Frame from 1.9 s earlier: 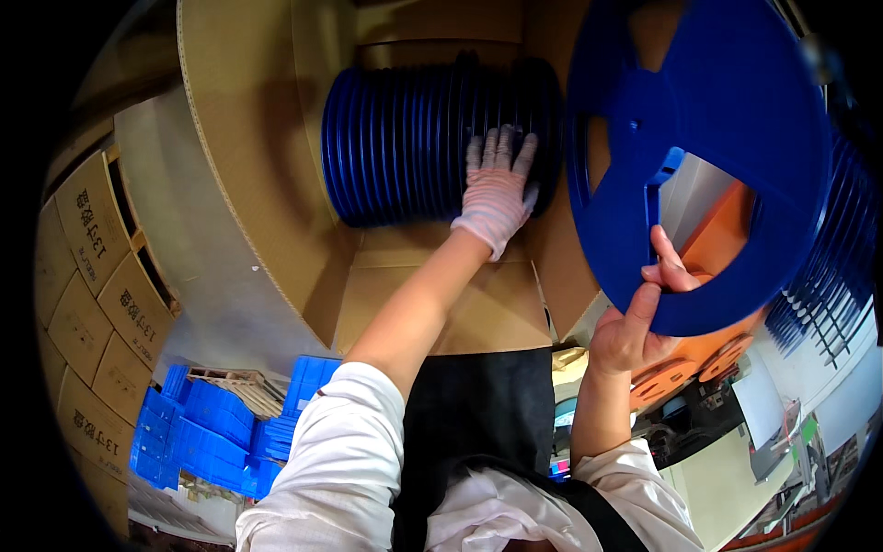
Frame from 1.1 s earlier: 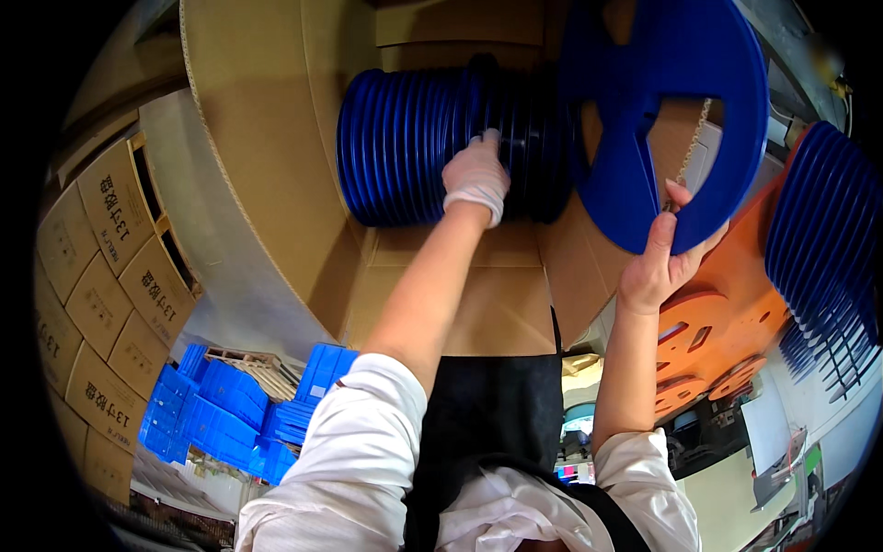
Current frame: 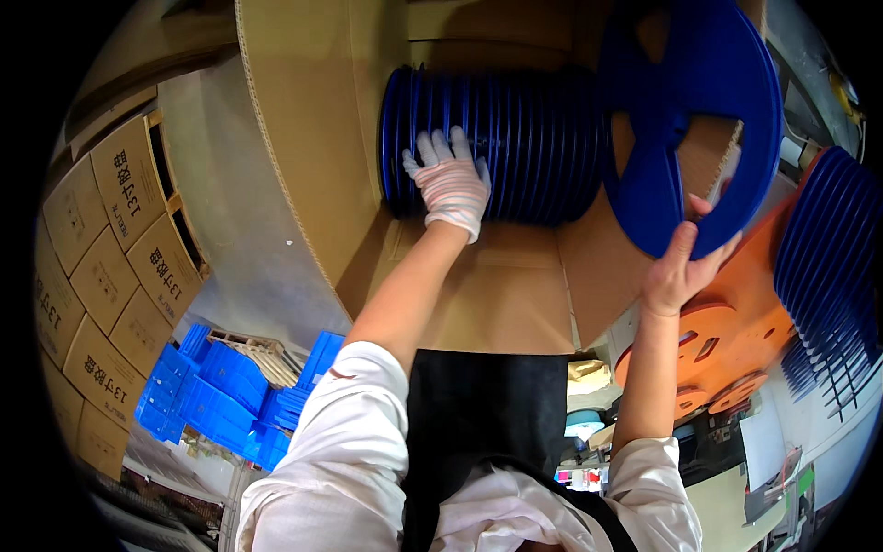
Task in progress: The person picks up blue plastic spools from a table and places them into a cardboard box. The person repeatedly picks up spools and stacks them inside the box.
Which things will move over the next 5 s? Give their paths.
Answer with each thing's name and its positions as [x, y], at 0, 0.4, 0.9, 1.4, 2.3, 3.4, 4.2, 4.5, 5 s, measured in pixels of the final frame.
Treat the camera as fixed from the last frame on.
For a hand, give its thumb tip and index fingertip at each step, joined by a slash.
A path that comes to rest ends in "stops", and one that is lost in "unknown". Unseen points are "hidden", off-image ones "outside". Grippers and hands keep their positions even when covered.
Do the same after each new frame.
row of blue plastic spools: [490, 145] [483, 146] [477, 166] stops
blue plastic spool: [686, 117] [682, 120] [709, 137] [708, 142] [584, 37] hidden hidden hidden hidden
stack of blue plastic spools: [832, 221] [832, 221] [832, 221] [832, 221] [832, 221] [857, 267] [830, 335] [784, 451] [707, 442]
left hand: [477, 160]/[450, 126] [448, 165]/[426, 141] [521, 223]/[521, 178] [526, 313]/[535, 281] [444, 358]/[439, 330] [472, 418]/[465, 389] [425, 404]/[420, 368] [378, 399]/[375, 361] [479, 398]/[489, 349]
right hand: [694, 220]/[698, 197] [683, 211]/[686, 196] [690, 249]/[691, 221] [683, 262]/[679, 239] [565, 265]/[609, 228] [792, 277]/[795, 259] [747, 351]/[769, 316] [729, 443]/[750, 411] [624, 421]/[651, 395]

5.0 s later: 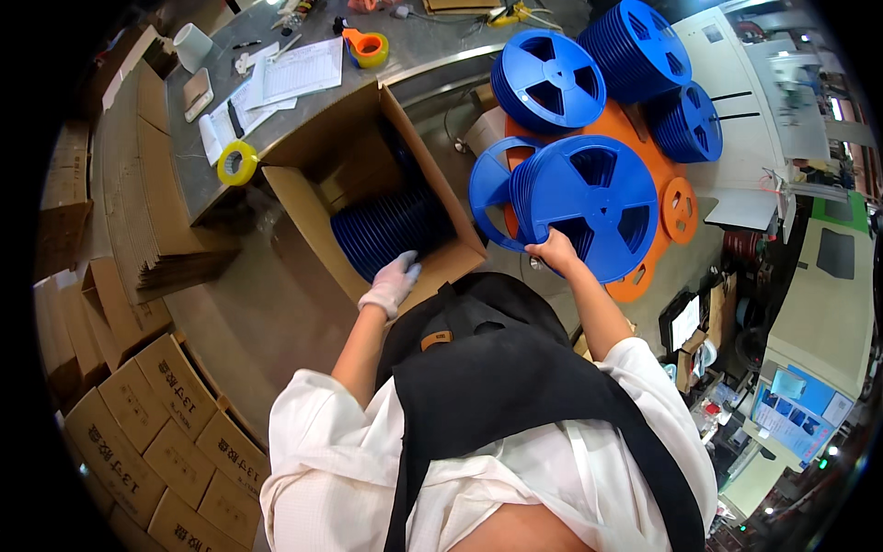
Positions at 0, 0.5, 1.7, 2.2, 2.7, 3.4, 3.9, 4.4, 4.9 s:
stack of blue plastic spools: [586, 210] [589, 215] [564, 234] [561, 224] [564, 220] [549, 192] [516, 178] [517, 187] [527, 204]
blue plastic spool: [499, 190] [501, 185] [346, 299] [304, 276] [322, 268] [295, 331] [286, 340] [324, 334] [421, 267]
left hand: [420, 267]/[415, 253] [487, 235]/[483, 241] [304, 300]/[304, 250] [450, 273]/[430, 253] [454, 279]/[444, 262] [356, 311]/[349, 276] [336, 309]/[318, 280] [379, 311]/[362, 284] [473, 302]/[456, 262]
right hand: [528, 249]/[538, 232] [534, 257]/[540, 246] [620, 239]/[608, 240] [609, 243]/[597, 243] [607, 238]/[593, 238] [623, 250]/[599, 240] [614, 254]/[586, 245] [609, 242]/[579, 232] [488, 261]/[474, 243]

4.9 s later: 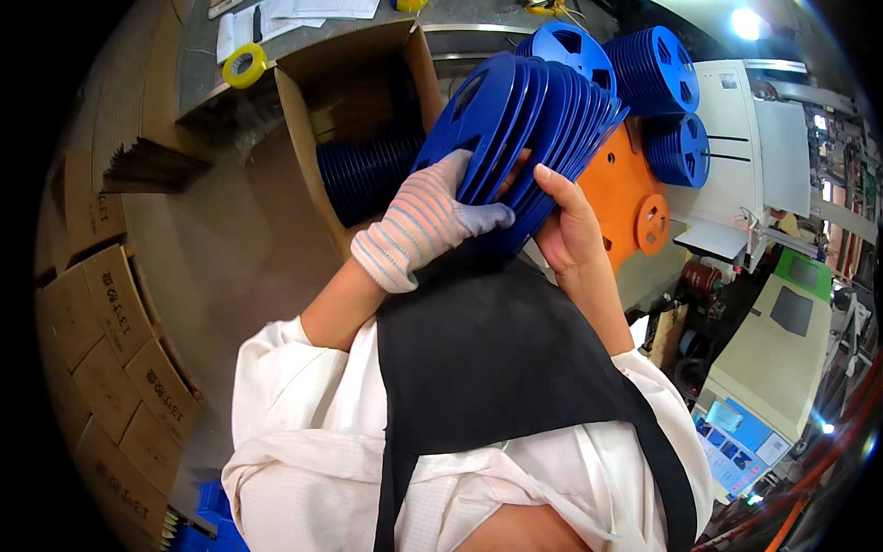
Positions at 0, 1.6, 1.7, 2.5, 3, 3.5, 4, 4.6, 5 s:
stack of blue plastic spools: [555, 152] [545, 185] [545, 186] [566, 188] [553, 180] [522, 137] [477, 128] [476, 145] [490, 156]
blue plastic spool: [473, 138] [361, 97] [362, 98] [380, 100] hidden hidden hidden hidden hidden
left hand: [508, 216]/[487, 171] [359, 84]/[361, 84] [363, 82]/[365, 83] [380, 105]/[382, 98] [357, 194]/[351, 193] [321, 152]/[319, 138] [379, 135]/[363, 111] [265, 186]/[331, 138] [261, 183]/[332, 137]
right hand: [543, 168]/[521, 151] [603, 213]/[585, 204] [603, 216]/[586, 206] [616, 218]/[600, 210] [621, 210]/[607, 195] [641, 207]/[622, 173] [592, 174]/[559, 135] [522, 161]/[520, 147] [565, 196]/[556, 171]

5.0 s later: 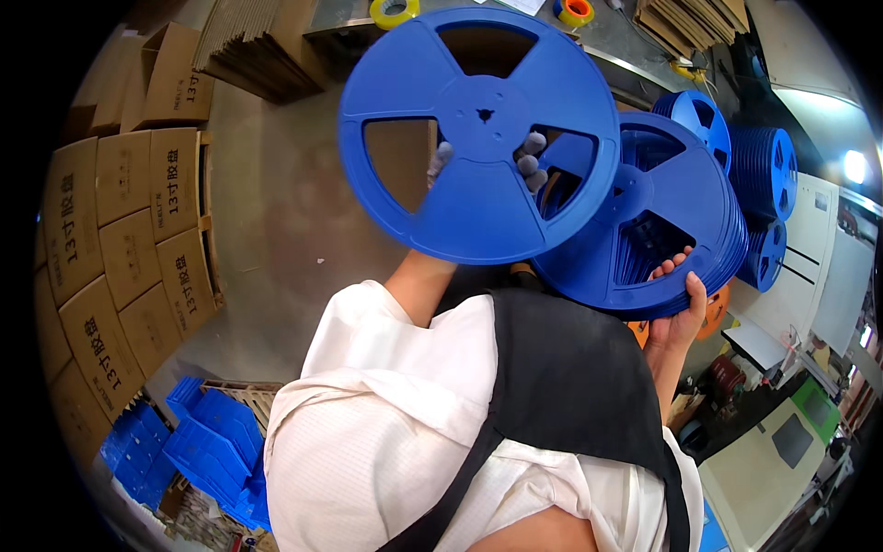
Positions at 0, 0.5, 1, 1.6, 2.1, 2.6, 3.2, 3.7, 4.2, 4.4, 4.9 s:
stack of blue plastic spools: [642, 214] [662, 205] [682, 219] [638, 212] [648, 204] [673, 187] [675, 184] [665, 210] [662, 245] [664, 236] [662, 229]
small bunch of blue spools: [479, 132] [362, 114] [564, 167] [475, 131] [464, 117] [388, 122] [584, 169] [516, 160] [521, 130] [505, 128] [499, 110]
left hand: [451, 150]/[529, 139] [384, 127]/[398, 109] [548, 194]/[532, 122] [445, 153]/[517, 145] [421, 139]/[489, 120] [380, 131]/[399, 112] [573, 201]/[566, 150] [530, 194]/[545, 177] [483, 145]/[538, 137] [464, 129]/[503, 120] [475, 110]/[484, 116]
right hand: [690, 274]/[686, 248] [720, 322]/[725, 287] [684, 280]/[678, 235] [658, 240]/[658, 219] [697, 287]/[699, 250] [727, 309]/[730, 275] [636, 254]/[639, 209] [665, 253]/[653, 220] [709, 262]/[696, 244] [702, 257]/[692, 241] [683, 264]/[669, 257]

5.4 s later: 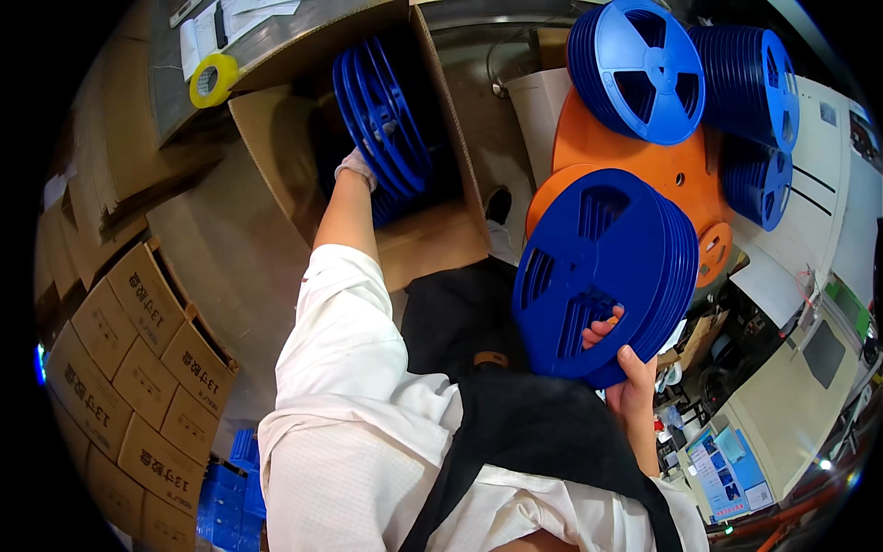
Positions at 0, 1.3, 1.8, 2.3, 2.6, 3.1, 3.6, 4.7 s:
stack of blue plastic spools: [604, 277] [589, 306] [592, 292] [547, 326] [528, 359] [535, 396] [596, 353] [587, 328]
small bunch of blue spools: [382, 117] [398, 99] [398, 99] hidden hidden hidden hidden hidden
blue plastic spool: hidden hidden hidden hidden hidden [275, 363] [265, 364] [227, 304]
left hand: [357, 129]/[373, 127] [348, 231]/[359, 233] [331, 239]/[337, 224] [270, 274]/[260, 243] [404, 339]/[358, 275] [282, 405]/[350, 338] [247, 389]/[322, 354] [230, 324]/[260, 281]
right hand: [624, 348]/[617, 308] [625, 354]/[619, 322] [661, 410]/[670, 362] [662, 449]/[672, 399] [631, 469]/[642, 407] [591, 439]/[578, 386] [672, 436]/[673, 380] [693, 461]/[705, 407]

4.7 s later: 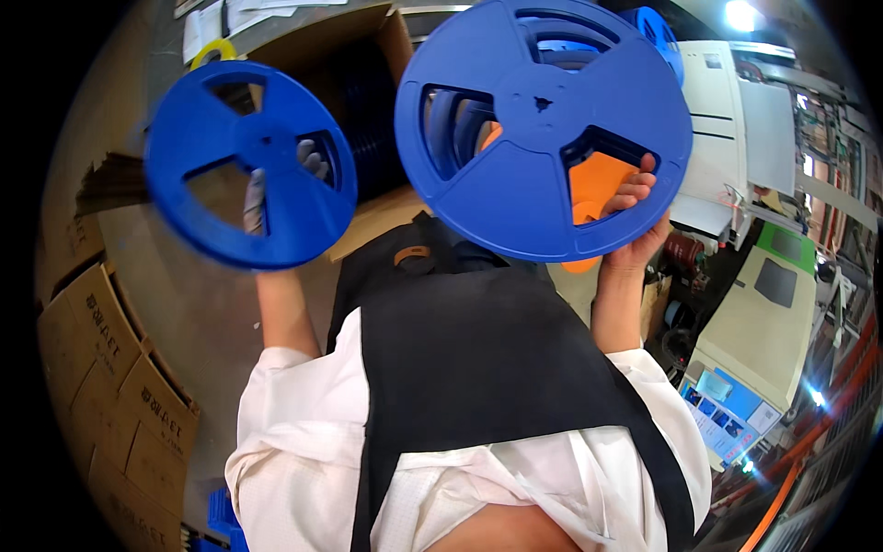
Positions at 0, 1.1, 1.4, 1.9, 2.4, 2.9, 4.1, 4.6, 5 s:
stack of blue plastic spools: [544, 124] [510, 206] [516, 190] [541, 190] [562, 174] [577, 200] [600, 201] [605, 213] [596, 190]
blue plastic spool: [251, 161] [341, 113] [354, 84] [354, 84] [354, 84] hidden hidden hidden hidden
small bunch of blue spools: hidden hidden hidden hidden hidden [386, 152] [454, 149] [394, 180] [359, 181]
left hand: [252, 173]/[288, 145] [341, 115]/[351, 121] [419, 129]/[412, 107] [383, 167]/[370, 151] [511, 193]/[475, 141] [353, 181]/[433, 162] [453, 194]/[447, 150] [375, 208]/[445, 179] [323, 213]/[400, 166]
right hand: [667, 201]/[647, 157] [583, 249]/[567, 230] [586, 244]/[573, 219] [620, 256]/[609, 224] [607, 231]/[568, 184] [637, 221]/[610, 205] [642, 266]/[598, 207] [650, 231]/[636, 218] [680, 256]/[661, 232]

